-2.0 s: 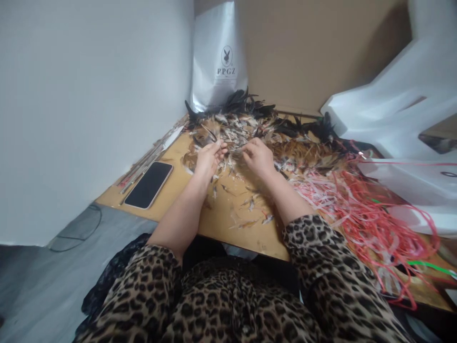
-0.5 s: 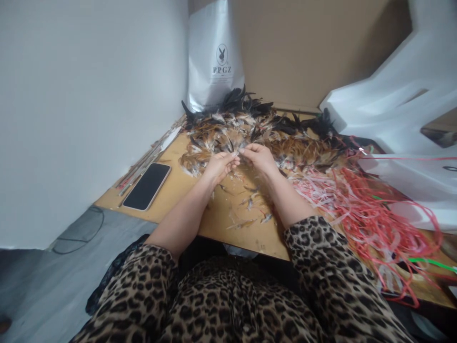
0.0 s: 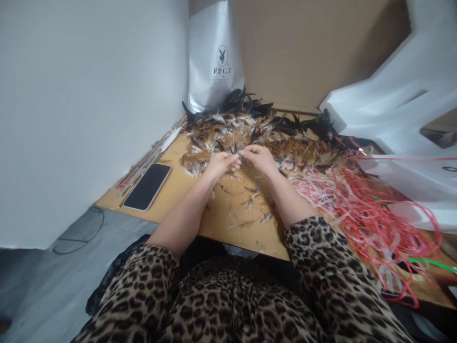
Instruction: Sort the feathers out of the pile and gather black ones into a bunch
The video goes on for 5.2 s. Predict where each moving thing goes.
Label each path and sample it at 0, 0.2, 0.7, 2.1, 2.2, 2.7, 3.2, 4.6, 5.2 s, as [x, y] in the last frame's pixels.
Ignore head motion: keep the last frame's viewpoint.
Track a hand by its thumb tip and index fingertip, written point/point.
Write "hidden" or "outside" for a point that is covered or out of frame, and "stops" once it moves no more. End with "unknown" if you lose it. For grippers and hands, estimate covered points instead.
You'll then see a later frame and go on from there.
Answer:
small bunch of brown and black feathers: [235, 149] [211, 137] [201, 135] [235, 150] stops
left hand: [239, 155]/[239, 160] [221, 142]/[222, 143] [211, 138]/[213, 139] [239, 157]/[240, 161] [239, 157]/[239, 161] [240, 159]/[239, 162] [239, 160]/[239, 164] [237, 159]/[237, 159] [242, 157]/[241, 161]
right hand: [240, 152]/[242, 154] [241, 151]/[241, 152] [229, 158]/[231, 161] [238, 154]/[243, 158] [238, 154]/[242, 158] [245, 150]/[247, 150] [243, 148]/[247, 150] [242, 149]/[244, 150] [239, 152]/[242, 152]

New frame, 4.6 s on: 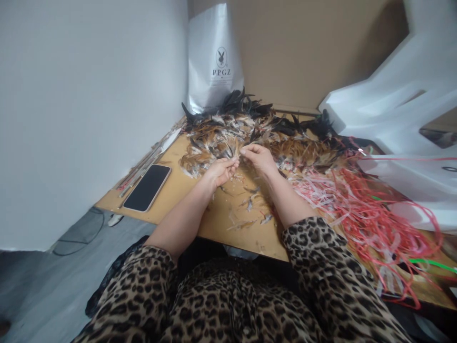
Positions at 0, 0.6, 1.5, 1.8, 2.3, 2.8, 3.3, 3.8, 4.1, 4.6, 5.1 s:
small bunch of brown and black feathers: [231, 152] [234, 150] [234, 151] [234, 152] [206, 135] [204, 134] [225, 146] [232, 149] stops
left hand: [236, 160]/[236, 160] [241, 158]/[240, 162] [240, 158]/[240, 163] [242, 162]/[240, 168] [213, 138]/[215, 139] [213, 138]/[215, 139] [233, 153]/[234, 155] [239, 158]/[240, 161] [236, 156]/[237, 160] [239, 157]/[239, 162] [241, 157]/[240, 163]
right hand: [241, 150]/[243, 151] [238, 153]/[241, 153] [238, 155]/[240, 156] [240, 158]/[240, 158] [238, 159]/[237, 160] [225, 160]/[224, 160] [244, 147]/[251, 151] [237, 149]/[242, 154] [240, 147]/[244, 154] [236, 152]/[240, 155] [238, 151]/[241, 154]

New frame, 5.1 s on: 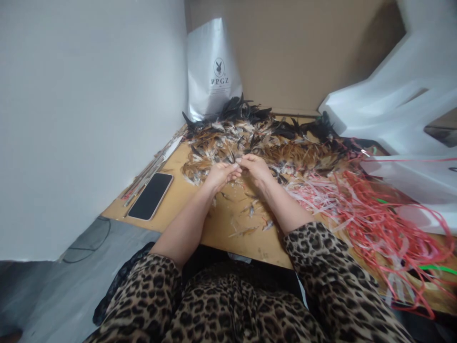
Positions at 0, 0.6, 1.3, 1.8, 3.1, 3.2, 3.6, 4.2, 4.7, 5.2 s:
small bunch of brown and black feathers: [233, 157] [233, 160] [233, 159] [236, 160] [243, 163] [242, 162] [240, 161] [238, 160] [238, 160] [242, 166]
thin red plastic string: hidden hidden hidden hidden hidden hidden [313, 192] [317, 174] [257, 172] [253, 177]
left hand: [240, 165]/[240, 170] [243, 171]/[243, 176] [244, 171]/[245, 174] [243, 172]/[243, 178] [245, 169]/[245, 173] [245, 169]/[245, 173] [246, 168]/[245, 172] [244, 167]/[244, 170] [244, 168]/[244, 174] [247, 175]/[250, 177]
right hand: [237, 159]/[240, 161] [237, 164]/[245, 168] [237, 164]/[249, 168] [239, 168]/[248, 172] [257, 172]/[258, 172] [270, 176]/[271, 177] [317, 196]/[314, 195] [320, 172]/[324, 174] [261, 175]/[263, 176] [256, 177]/[259, 177]

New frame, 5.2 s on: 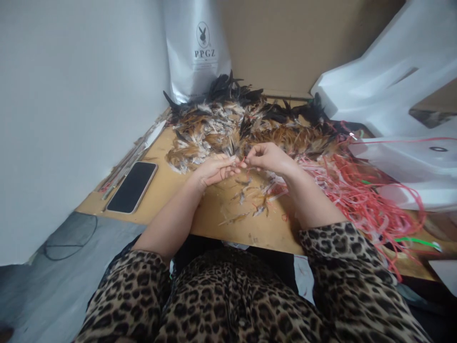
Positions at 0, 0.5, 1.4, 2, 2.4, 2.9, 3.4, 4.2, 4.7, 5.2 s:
small bunch of brown and black feathers: [231, 151] [226, 145] [234, 157] [256, 172] [236, 149] [231, 158] [241, 150] [245, 157] [238, 152] [241, 153]
thin red plastic string: [243, 162] [240, 157] [238, 163] [243, 167] [238, 161] [234, 166] [240, 161] [241, 168] [241, 161] [242, 163]
left hand: [236, 160]/[240, 163] [230, 155]/[232, 155] [241, 167]/[237, 173] [252, 179]/[247, 184] [237, 157]/[237, 160] [239, 172]/[237, 176] [240, 159]/[239, 165] [240, 167]/[240, 171] [240, 163]/[242, 165] [240, 163]/[236, 169]
right hand: [246, 162]/[249, 162] [245, 159]/[248, 158] [239, 159]/[243, 164] [245, 164]/[247, 167] [240, 161]/[240, 163] [238, 165]/[239, 170] [242, 159]/[246, 161] [243, 163]/[245, 163] [240, 157]/[244, 158] [243, 159]/[247, 160]

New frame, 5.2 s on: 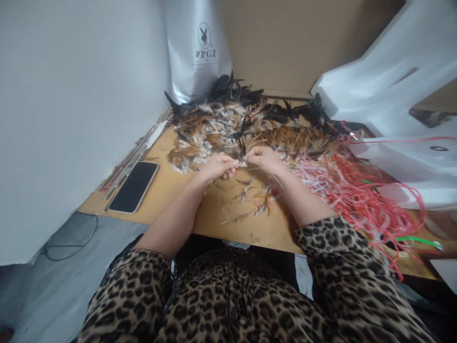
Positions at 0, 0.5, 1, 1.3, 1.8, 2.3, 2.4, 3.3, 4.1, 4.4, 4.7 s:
right hand: [244, 159]/[248, 160] [241, 160]/[247, 161] [241, 163]/[243, 164] [242, 166]/[248, 168] [238, 163]/[244, 167] [244, 164]/[241, 161] [242, 164]/[240, 162] [242, 166]/[242, 168] [242, 168]/[240, 171] [242, 169]/[241, 172] [239, 171]/[237, 170]

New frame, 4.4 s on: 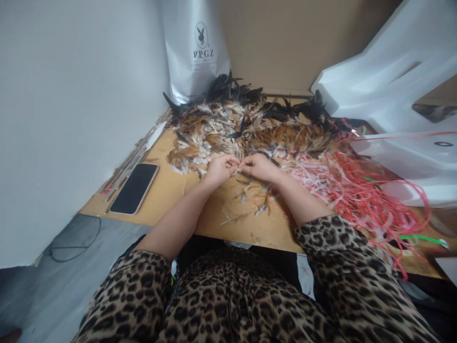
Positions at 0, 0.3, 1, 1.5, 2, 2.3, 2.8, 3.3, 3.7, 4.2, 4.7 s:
left hand: [237, 169]/[238, 164] [237, 168]/[236, 166] [235, 166]/[236, 166] [234, 166]/[235, 166] [233, 163]/[233, 164] [231, 164]/[231, 165] [231, 163]/[229, 163] [241, 164]/[234, 163] [237, 156]/[232, 154] [240, 158]/[235, 158] [239, 157]/[236, 159]
right hand: [241, 169]/[240, 172] [238, 171]/[236, 170] [237, 170]/[237, 168] [239, 168]/[237, 163] [241, 164]/[241, 166] [244, 163]/[245, 166] [245, 161]/[246, 164] [239, 159]/[241, 162] [242, 151]/[244, 157] [239, 156]/[244, 159] [239, 155]/[243, 160]

